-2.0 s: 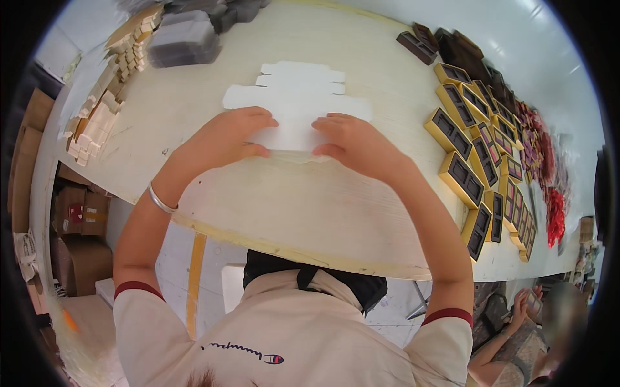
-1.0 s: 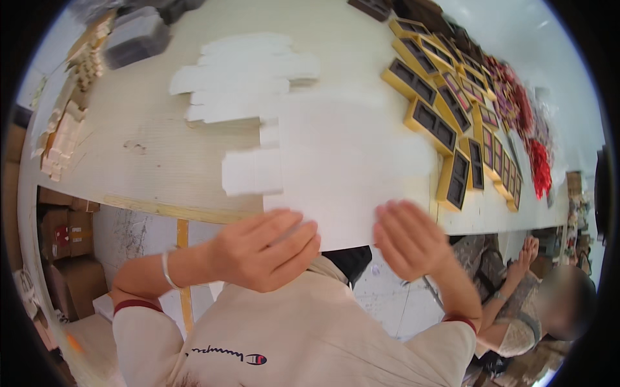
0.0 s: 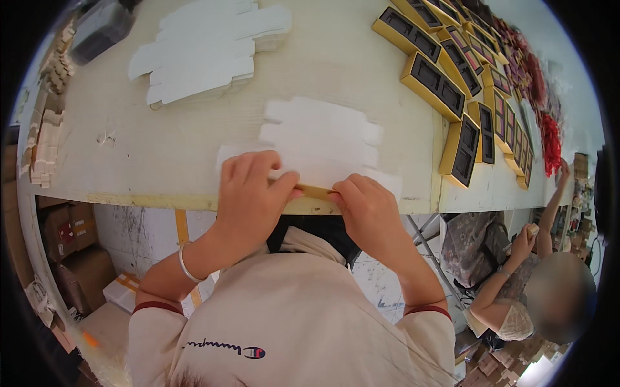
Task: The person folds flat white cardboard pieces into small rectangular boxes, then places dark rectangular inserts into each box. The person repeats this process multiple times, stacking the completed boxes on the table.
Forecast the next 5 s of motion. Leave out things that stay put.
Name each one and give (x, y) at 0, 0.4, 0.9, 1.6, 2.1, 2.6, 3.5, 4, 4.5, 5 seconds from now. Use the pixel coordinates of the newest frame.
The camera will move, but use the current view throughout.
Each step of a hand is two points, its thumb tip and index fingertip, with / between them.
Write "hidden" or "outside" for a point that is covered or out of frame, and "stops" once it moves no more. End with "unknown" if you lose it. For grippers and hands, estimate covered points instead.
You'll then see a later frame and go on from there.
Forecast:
white and gold cardboard box: (312, 155) (325, 180) (320, 170) (315, 177) (318, 181) (325, 165) (335, 156) (335, 156) (337, 144) (337, 137)
left hand: (296, 186)/(291, 175) (289, 168)/(291, 157) (301, 143)/(315, 137) (305, 164)/(317, 157) (274, 195)/(308, 189) (283, 218)/(291, 199) (316, 206)/(319, 198) (323, 208)/(324, 198) (321, 185)/(328, 172) (304, 207)/(318, 194)
right hand: (331, 195)/(338, 193) (335, 233)/(337, 199) (328, 205)/(330, 184) (320, 190)/(319, 184) (338, 191)/(343, 184) (319, 223)/(324, 215) (323, 208)/(333, 200) (335, 218)/(333, 213) (331, 205)/(337, 190) (340, 213)/(337, 194)

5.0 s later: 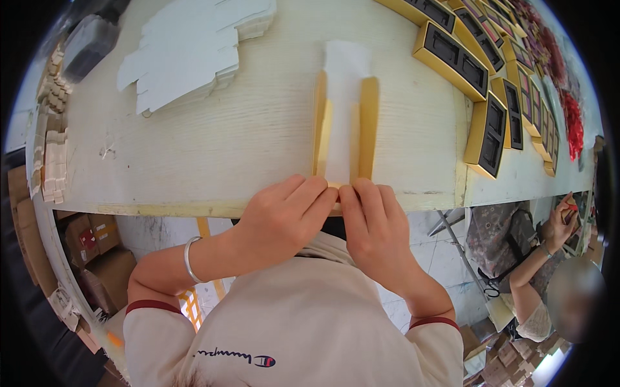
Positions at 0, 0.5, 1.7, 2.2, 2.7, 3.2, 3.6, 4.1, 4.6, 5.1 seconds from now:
white and gold cardboard box: (344, 126) (347, 137) (335, 150) (325, 167) (324, 164) (323, 159) (324, 159) (330, 153) (334, 148) (332, 148)
left hand: (311, 207)/(326, 192) (315, 212)/(325, 193) (309, 181)/(311, 169) (289, 209)/(304, 199) (308, 214)/(315, 206) (317, 212)/(322, 209) (313, 219)/(321, 204) (313, 204)/(328, 178) (312, 209)/(317, 196) (286, 213)/(298, 210)
right hand: (353, 211)/(348, 190) (350, 220)/(346, 207) (343, 192)/(344, 180) (362, 216)/(343, 193) (342, 209)/(345, 207) (357, 218)/(342, 200) (345, 221)/(331, 213) (337, 207)/(340, 187) (339, 209)/(334, 196) (343, 214)/(341, 213)

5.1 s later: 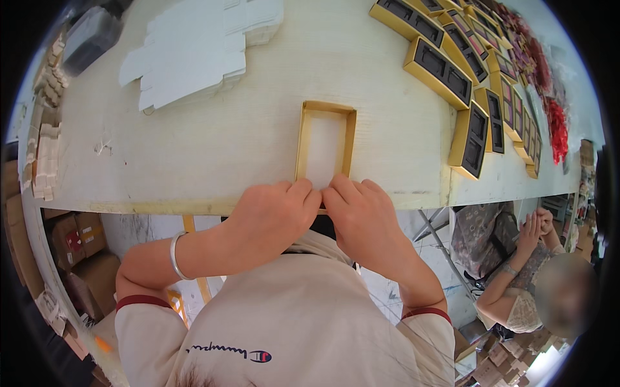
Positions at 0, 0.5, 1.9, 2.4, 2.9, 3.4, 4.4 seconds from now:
white and gold cardboard box: (325, 152) (320, 169) (312, 135) (317, 149) (309, 149) (312, 142) outside
dark plastic insert: hidden hidden (350, 118) (318, 138) (311, 139) (312, 133) outside
left hand: (281, 213)/(293, 209) (288, 190)/(322, 136) (294, 163)/(300, 80) (295, 166)/(308, 107) (287, 167)/(303, 106) (297, 170)/(305, 107) (349, 29)/outside
right hand: (336, 214)/(334, 213) (363, 200)/(345, 187) (381, 153)/(350, 109) (346, 166)/(342, 114) (345, 169)/(340, 137) (349, 173)/(338, 140) outside

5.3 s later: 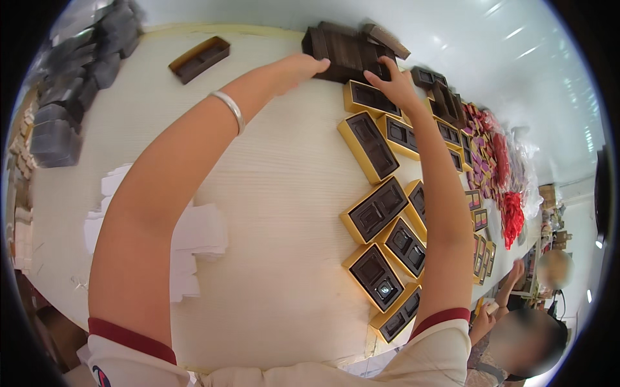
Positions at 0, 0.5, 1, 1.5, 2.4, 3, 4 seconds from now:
white and gold cardboard box: (179, 232) (179, 232) (160, 208) (155, 211) (261, 306) (261, 308) (265, 310)
stack of dark inserts: (345, 55) (256, 102) (249, 114) stops
left hand: (337, 60)/(310, 62) (218, 110)/(210, 119) (158, 208)/(146, 164) unknown
right hand: (360, 73)/(377, 57) (298, 138)/(308, 95) (262, 227)/(257, 181) (186, 262)/(176, 258) (300, 361)/(298, 358) (272, 364)/(276, 358) (285, 359)/(291, 361)

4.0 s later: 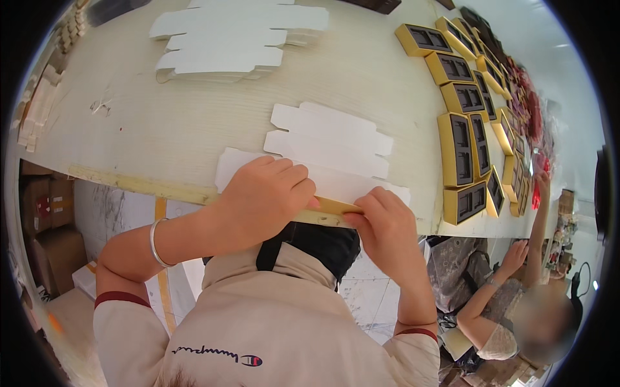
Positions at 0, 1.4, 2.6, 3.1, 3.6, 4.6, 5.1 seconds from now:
white and gold cardboard box: (320, 164) (308, 170) (314, 170) (316, 165) (320, 164) (329, 153) (324, 147)
left hand: (308, 201)/(299, 197) (285, 226)/(291, 203) (287, 175)/(311, 170) (271, 224)/(286, 200) (294, 217)/(304, 209) (302, 208)/(311, 189) (282, 213)/(285, 213)
right hand: (344, 215)/(353, 213) (319, 214)/(323, 193) (315, 226)/(317, 218) (316, 221)/(327, 215) (315, 222)/(319, 210) (323, 210)/(328, 191) (322, 221)/(321, 217)

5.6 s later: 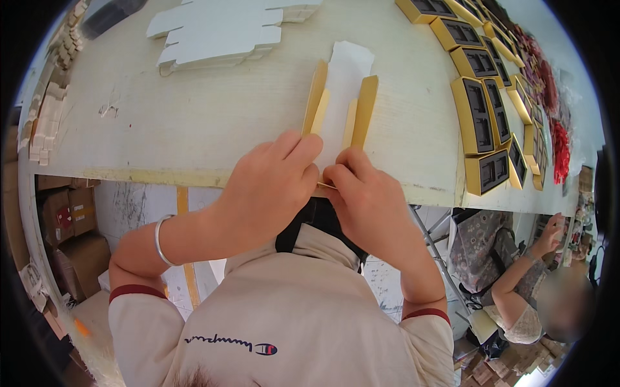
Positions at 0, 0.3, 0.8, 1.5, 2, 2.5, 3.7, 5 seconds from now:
white and gold cardboard box: (339, 121) (348, 132) (322, 133) (327, 124) (324, 120) (322, 113) (320, 100) (331, 118)
left hand: (301, 188)/(299, 175) (287, 183)/(293, 161) (282, 170)/(296, 143) (299, 174)/(302, 166) (313, 172)/(327, 166) (315, 174)/(331, 152) (313, 154)/(319, 126) (320, 172)/(340, 102)
right hand: (338, 196)/(339, 188) (322, 207)/(324, 187) (356, 197)/(348, 158) (347, 176)/(354, 167) (339, 177)/(344, 165) (357, 187)/(342, 163) (339, 154)/(334, 129) (353, 178)/(353, 163)

